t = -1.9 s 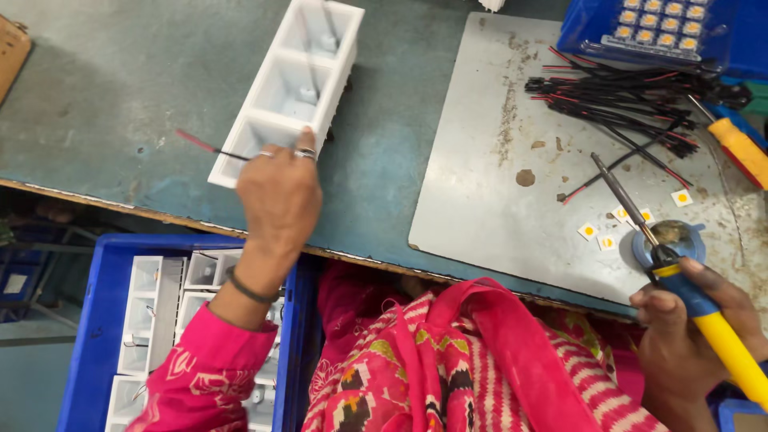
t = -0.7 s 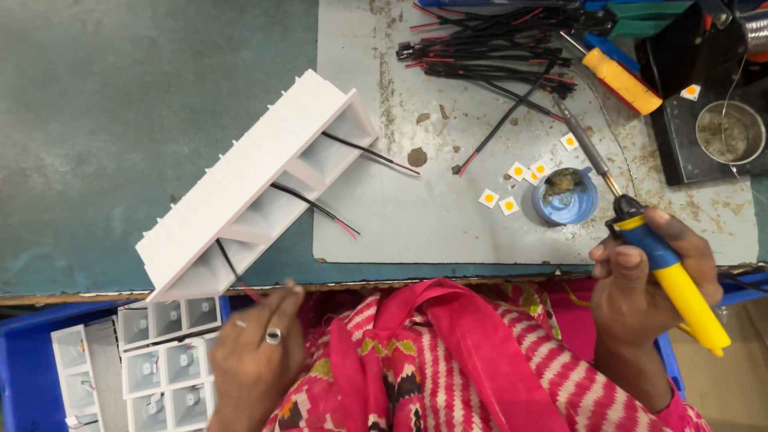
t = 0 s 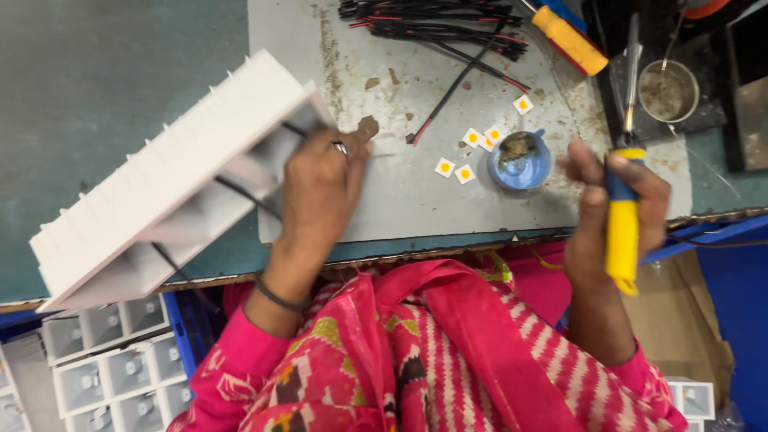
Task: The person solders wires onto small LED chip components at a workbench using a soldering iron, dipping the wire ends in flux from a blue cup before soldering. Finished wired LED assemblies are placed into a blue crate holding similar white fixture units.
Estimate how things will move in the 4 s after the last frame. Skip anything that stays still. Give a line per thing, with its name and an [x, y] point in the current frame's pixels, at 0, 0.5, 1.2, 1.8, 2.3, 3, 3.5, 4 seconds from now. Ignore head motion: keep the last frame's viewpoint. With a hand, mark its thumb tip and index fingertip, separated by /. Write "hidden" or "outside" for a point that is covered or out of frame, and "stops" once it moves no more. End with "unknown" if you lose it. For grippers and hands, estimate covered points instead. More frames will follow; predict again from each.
white three-compartment light housing with wires: [180, 186] [207, 204] [242, 192] [247, 182] [253, 168] stops
yellow and blue soldering iron: [623, 182] [603, 149] [582, 140] [618, 125] [610, 138] [601, 138] [598, 136] [592, 149]
small blue flux cup: [520, 161] [535, 157] [489, 149] [502, 138] [495, 140] stops
left hand: [367, 149]/[365, 137] [413, 173]/[405, 170] [453, 166]/[446, 162] [477, 158]/[465, 164] [474, 158]/[461, 163] [468, 151]/[456, 159] [465, 155]/[453, 161] [468, 158]/[457, 165]
right hand: [586, 189]/[618, 167] [503, 182]/[592, 140] [473, 188]/[560, 138] [492, 183]/[591, 128] [486, 184]/[580, 142] [479, 183]/[575, 138] [477, 184]/[572, 139] [475, 187]/[568, 149]

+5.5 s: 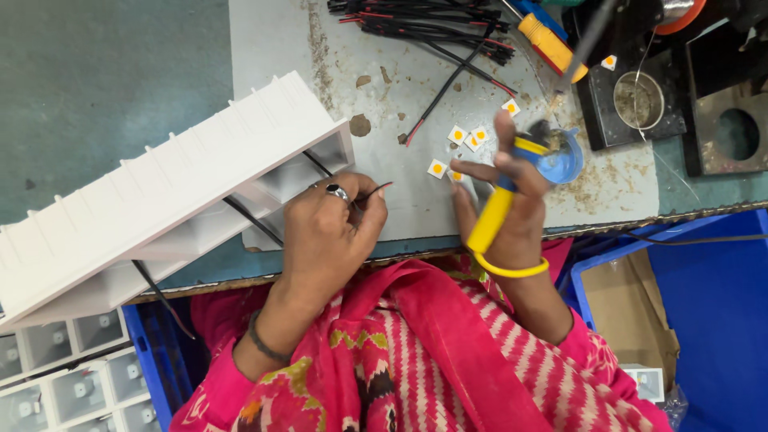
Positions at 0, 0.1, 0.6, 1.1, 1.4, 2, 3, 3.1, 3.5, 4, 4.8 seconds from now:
yellow and blue soldering iron: [516, 166] [497, 157] [474, 172] [461, 183] [464, 186] [531, 186] [703, 170] [701, 168] [728, 169] [756, 157] [747, 188]
small white and yellow LED chip: [437, 168] [438, 168] [419, 200] [402, 205] [398, 213] [416, 195] stops
left hand: [379, 194]/[370, 193] [373, 200]/[366, 199] [379, 214]/[370, 211] [389, 232]/[377, 228] [389, 235]/[378, 229] [388, 221]/[391, 202] [394, 212]/[396, 191] [394, 212]/[398, 189] [398, 219]/[396, 202] [392, 225]/[389, 211] [385, 227]/[377, 218]
right hand: [458, 185]/[503, 160] [447, 182]/[481, 157] [416, 207]/[453, 175] [415, 214]/[443, 186] [411, 222]/[446, 189] [493, 201]/[521, 166] [746, 161]/[708, 164] [738, 156]/[704, 162] [756, 161]/[734, 153] [744, 135]/[745, 144] [743, 168]/[733, 180]

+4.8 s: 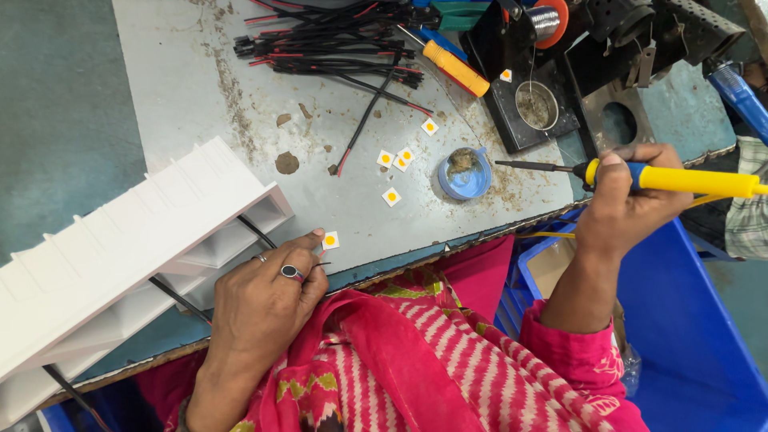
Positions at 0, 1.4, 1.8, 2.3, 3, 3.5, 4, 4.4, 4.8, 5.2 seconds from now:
yellow and blue soldering iron: [624, 175] [622, 186] [558, 204] [499, 225] [493, 218] [473, 236] [480, 235] [491, 230] [480, 233] [490, 231]
small white and yellow LED chip: [330, 240] [330, 240] [330, 240] [330, 240] [337, 222] stops
left hand: [319, 265]/[308, 259] [340, 230]/[335, 218] [335, 234]/[332, 217] [339, 239]/[333, 226] [347, 236]/[340, 229] [349, 236]/[343, 232] stops
right hand: [617, 159]/[613, 170] [637, 196]/[614, 193] [550, 199]/[556, 185] [478, 216]/[483, 208] [464, 212]/[470, 206] [443, 228]/[458, 222] [447, 227]/[464, 220] [455, 219]/[470, 214] [448, 225]/[467, 220] [460, 220]/[475, 213]

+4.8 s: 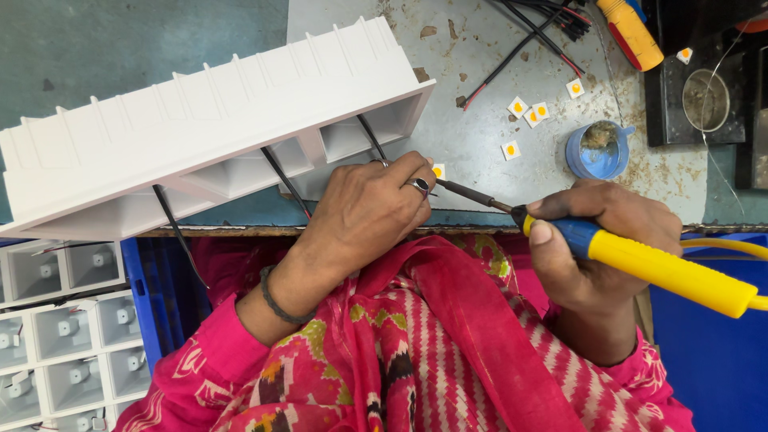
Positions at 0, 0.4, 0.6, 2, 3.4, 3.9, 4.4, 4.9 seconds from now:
yellow and blue soldering iron: [570, 234] [583, 235] [576, 234] [594, 232] [493, 136] stops
left hand: [419, 193]/[417, 189] [423, 196]/[417, 192] [422, 194]/[416, 194] [423, 192]/[414, 192] [417, 177]/[430, 169] [421, 185]/[424, 176] [418, 188]/[408, 178] [412, 182]/[403, 171]
right hand: [538, 215]/[559, 216] [553, 213]/[571, 212] [541, 212]/[560, 213] [562, 219]/[577, 212] [435, 164]/[475, 131] [444, 167]/[486, 139] [443, 168]/[485, 140] [436, 167]/[483, 135]

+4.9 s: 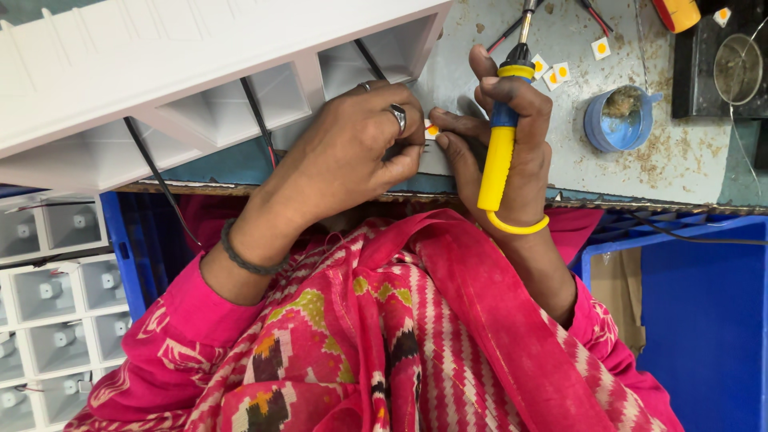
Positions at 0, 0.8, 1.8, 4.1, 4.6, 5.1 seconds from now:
yellow and blue soldering iron: [508, 102] [504, 109] [744, 183] hidden outside outside
small white and yellow LED chip: [432, 130] [429, 132] [434, 134] [449, 128] [423, 137] [409, 139]
left hand: [416, 150]/[407, 137] [413, 151]/[406, 143] [416, 152]/[410, 143] [426, 144]/[414, 143] [406, 152]/[399, 147] [388, 152]/[381, 153]
right hand: [441, 135]/[494, 99] [437, 136]/[490, 97] outside/[730, 255] unknown

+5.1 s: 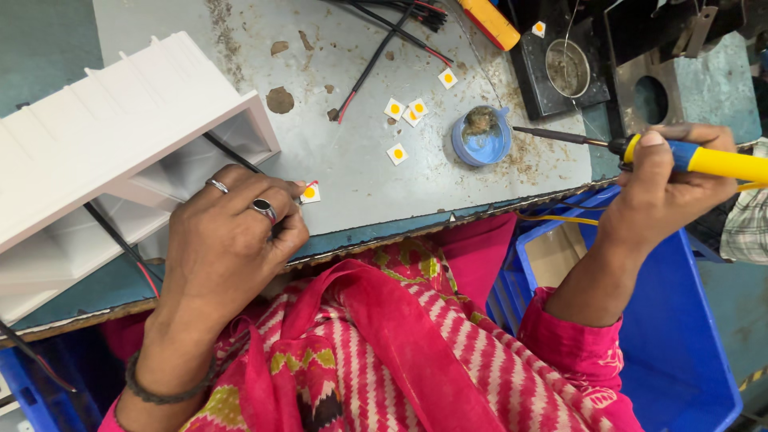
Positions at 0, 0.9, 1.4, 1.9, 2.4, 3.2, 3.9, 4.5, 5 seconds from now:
yellow and blue soldering iron: [672, 155] [684, 157] [565, 192] [479, 192] [474, 193] [453, 200] [467, 196] [605, 125] [607, 96]
small white and yellow LED chip: [310, 192] [311, 192] [325, 181] [335, 179] [337, 179] [329, 181] [327, 180] [333, 175] [330, 170]
left hand: [293, 210]/[284, 214] [297, 211]/[290, 208] [318, 199]/[309, 196] [327, 201]/[318, 193] [327, 205]/[319, 194] [320, 209]/[305, 209] [317, 202]/[301, 203] [324, 203]/[314, 197] [318, 191]/[303, 198]
right hand: [658, 134]/[663, 143] [673, 147]/[673, 149] [543, 188]/[559, 176] [448, 183]/[462, 176] [443, 185]/[460, 180] [420, 193]/[436, 186] [429, 186]/[450, 182] [622, 148]/[614, 148] [650, 146]/[635, 137]

